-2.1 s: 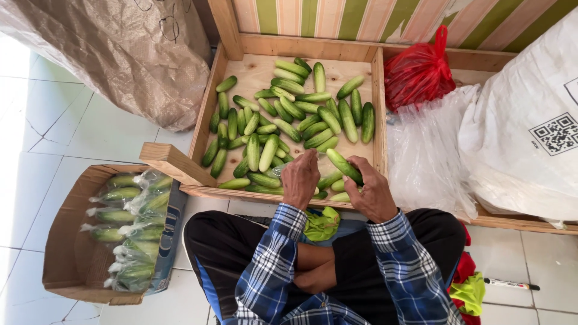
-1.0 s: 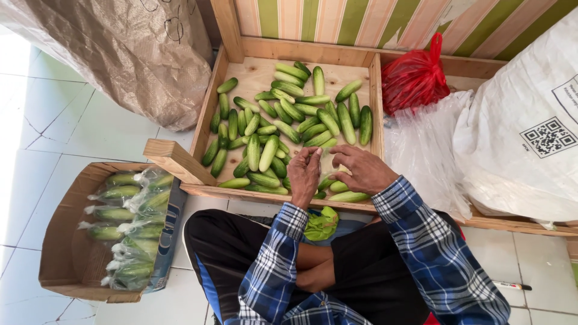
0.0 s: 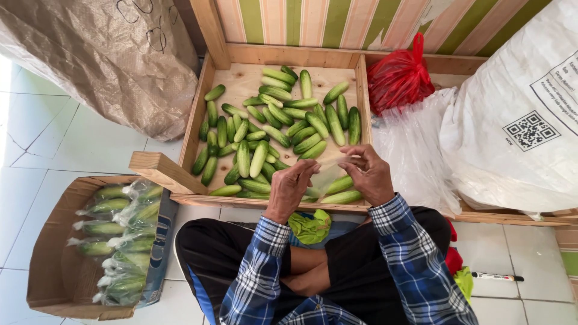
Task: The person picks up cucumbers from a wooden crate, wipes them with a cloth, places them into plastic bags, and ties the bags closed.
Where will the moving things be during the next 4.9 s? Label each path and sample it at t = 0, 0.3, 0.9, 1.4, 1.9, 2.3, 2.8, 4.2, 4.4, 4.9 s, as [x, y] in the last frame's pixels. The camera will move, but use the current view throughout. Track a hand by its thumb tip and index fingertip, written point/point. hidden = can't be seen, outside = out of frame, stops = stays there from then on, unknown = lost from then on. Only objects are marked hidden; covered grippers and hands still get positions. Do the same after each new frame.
light green cucumber: [323, 180] [326, 179] [326, 183] [325, 185] [317, 192] [321, 194] [326, 195] [317, 206] [320, 206] [325, 218]
small clear plastic bag: [325, 174] [327, 174] [326, 178] [325, 181] [316, 187] [321, 189] [326, 189] [318, 201] [322, 201] [324, 210]
left hand: [315, 165]/[319, 165] [314, 165]/[317, 163] [325, 171]/[317, 162] [324, 168]/[320, 168] [329, 174]/[324, 166] [324, 180]/[322, 174] [320, 181]/[330, 176] [325, 188]/[326, 190] [328, 185]/[329, 191] [325, 183]/[327, 188]
right hand: [341, 163]/[347, 153] [344, 161]/[345, 158] [337, 166]/[335, 164] [333, 167]/[334, 163] [325, 179]/[328, 162] [333, 174]/[337, 172] [337, 180]/[335, 175] [323, 195]/[324, 184] [325, 189]/[326, 184] [354, 173]/[350, 168]

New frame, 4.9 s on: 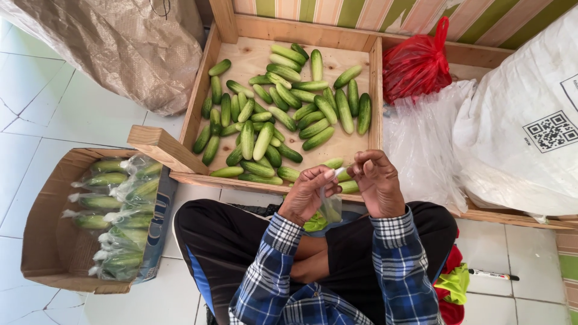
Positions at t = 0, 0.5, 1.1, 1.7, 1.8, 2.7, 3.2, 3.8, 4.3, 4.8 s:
light green cucumber: [331, 209] [329, 202] [327, 167] [310, 162] [308, 159] [295, 153] [315, 152] [292, 155] hidden hidden
small clear plastic bag: [331, 200] [329, 196] [327, 164] [317, 160] [315, 158] [301, 156] [315, 155] [298, 161] [314, 176] [307, 175]
left hand: [333, 173]/[335, 177] [335, 168]/[336, 173] [314, 154]/[319, 156] [321, 155]/[331, 156] [320, 154]/[328, 153] [308, 160]/[301, 163] [307, 176]/[309, 166] [301, 163]/[295, 165] [308, 189]/[311, 175] [298, 172]/[301, 165]
right hand: [365, 164]/[361, 158] [334, 175]/[335, 165] [338, 151]/[339, 148] [340, 166]/[339, 162] [337, 169]/[336, 166] [315, 178]/[314, 175] [318, 176]/[315, 174] [316, 176]/[312, 175] [316, 174]/[314, 175] [308, 177]/[307, 175]

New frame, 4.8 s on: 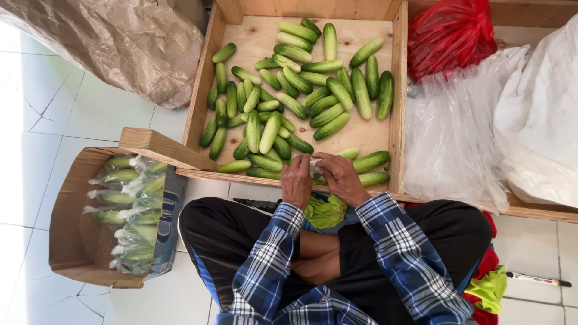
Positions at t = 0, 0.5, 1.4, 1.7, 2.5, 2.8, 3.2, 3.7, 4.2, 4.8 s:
small clear plastic bag: [315, 167] [311, 166] [322, 171] [318, 172] [321, 167] [322, 168] [327, 167] [324, 167] [324, 169] [320, 170]
left hand: [306, 164]/[309, 155] [308, 167]/[308, 161] [319, 175]/[316, 171] [313, 174]/[311, 170] [319, 164]/[321, 158] [318, 163]/[317, 158] [330, 166]/[326, 156] [320, 159]/[319, 160] [318, 159]/[318, 162] [314, 162]/[312, 162]
right hand: [316, 169]/[314, 167] [317, 172]/[314, 172] [322, 168]/[324, 164] [320, 167]/[315, 163] [321, 168]/[321, 161] [325, 169]/[323, 164] [329, 163]/[326, 158] [322, 165]/[325, 157] [323, 163]/[325, 157] [320, 165]/[319, 157]

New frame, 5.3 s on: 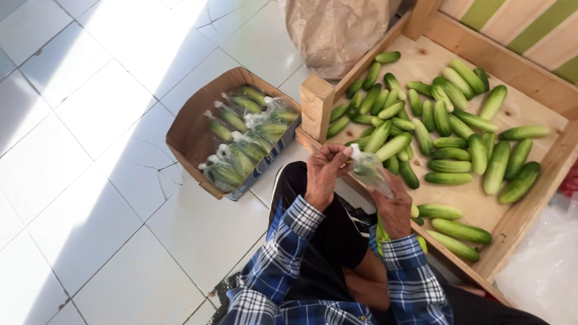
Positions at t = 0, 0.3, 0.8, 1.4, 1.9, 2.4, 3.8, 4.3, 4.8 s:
light green cucumber: [368, 172] [289, 158] [259, 150] stops
small clear plastic bag: [369, 171] [290, 154] [260, 143] [257, 145] stops
dark green cucumber: [408, 174] [408, 174] [408, 174] [408, 174] [408, 174] [408, 174] [408, 174] [414, 175] [445, 195]
left hand: [351, 149]/[348, 151] [263, 131]/[262, 136] [236, 127]/[236, 133] [229, 134]/[230, 136] [256, 157]/[254, 156] [284, 150]/[283, 150] [404, 190]/[405, 187] [407, 182]/[404, 181] [426, 186]/[416, 176]
right hand: [366, 188]/[380, 168] [303, 162]/[309, 158] [268, 161]/[275, 145] [259, 163]/[261, 148] [262, 167]/[261, 158] [284, 158]/[282, 146] [409, 186]/[416, 174] [414, 188]/[421, 180] [430, 208]/[439, 204]

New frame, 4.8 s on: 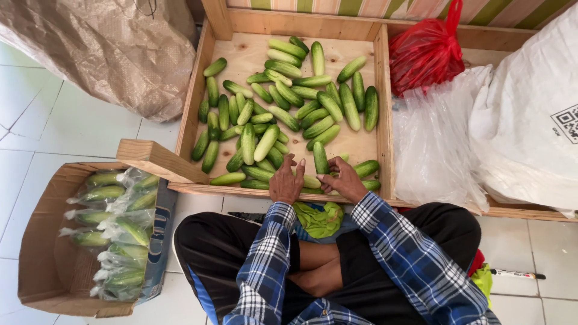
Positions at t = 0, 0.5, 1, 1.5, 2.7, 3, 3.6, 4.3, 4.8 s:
dark green cucumber: [321, 159] [314, 167] [301, 171] [275, 178] [300, 189] [307, 204] [306, 204] [304, 192] [304, 192]
lime green cloth: [319, 219] [319, 219] [312, 220] [303, 208] [314, 222] [329, 198] [326, 200] [315, 225] [316, 225]
left hand: [304, 161]/[295, 156] [322, 170]/[315, 159] [300, 164]/[293, 154] [266, 171]/[269, 158] [293, 183]/[294, 169] [303, 185]/[302, 173] [303, 187]/[304, 175] [290, 187]/[295, 175] [292, 191]/[296, 180]
right hand: [318, 177]/[324, 167] [309, 185]/[317, 179] [316, 236]/[318, 213] [314, 218]/[307, 208] [313, 234]/[309, 218] [329, 208]/[328, 188] [328, 214]/[328, 193] [315, 238]/[310, 220] [315, 239]/[313, 220]

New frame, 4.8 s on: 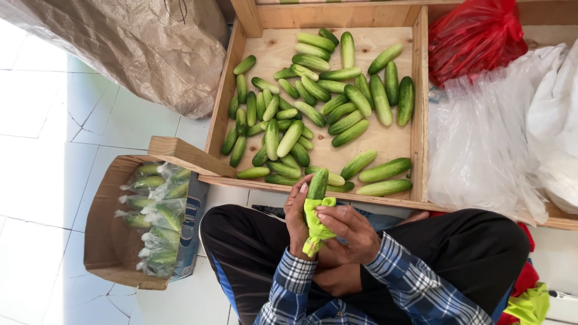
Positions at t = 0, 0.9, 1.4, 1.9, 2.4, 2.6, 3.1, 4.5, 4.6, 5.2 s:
dark green cucumber: [317, 189] [316, 187] [319, 189] [320, 188] [326, 197] [316, 196] [315, 197] [418, 169] [419, 171] [419, 177]
lime green cloth: [318, 224] [320, 220] [322, 220] [321, 216] [346, 188] [337, 198] [336, 220] [341, 212] stops
left hand: [304, 187]/[310, 176] [308, 182]/[311, 174] [305, 183]/[309, 173] [307, 187]/[317, 180] [315, 185]/[323, 175] [306, 186]/[315, 177] [303, 188]/[315, 177] [428, 164]/[422, 159] [430, 166]/[423, 160] [428, 170]/[424, 166]
right hand: [318, 237]/[316, 218] [321, 232]/[322, 213] [324, 230]/[326, 209] [325, 229]/[322, 207] [348, 190]/[354, 169] [338, 203]/[339, 186] [340, 224]/[336, 209] [433, 148]/[453, 150] [433, 150]/[447, 149] [463, 136]/[459, 135]

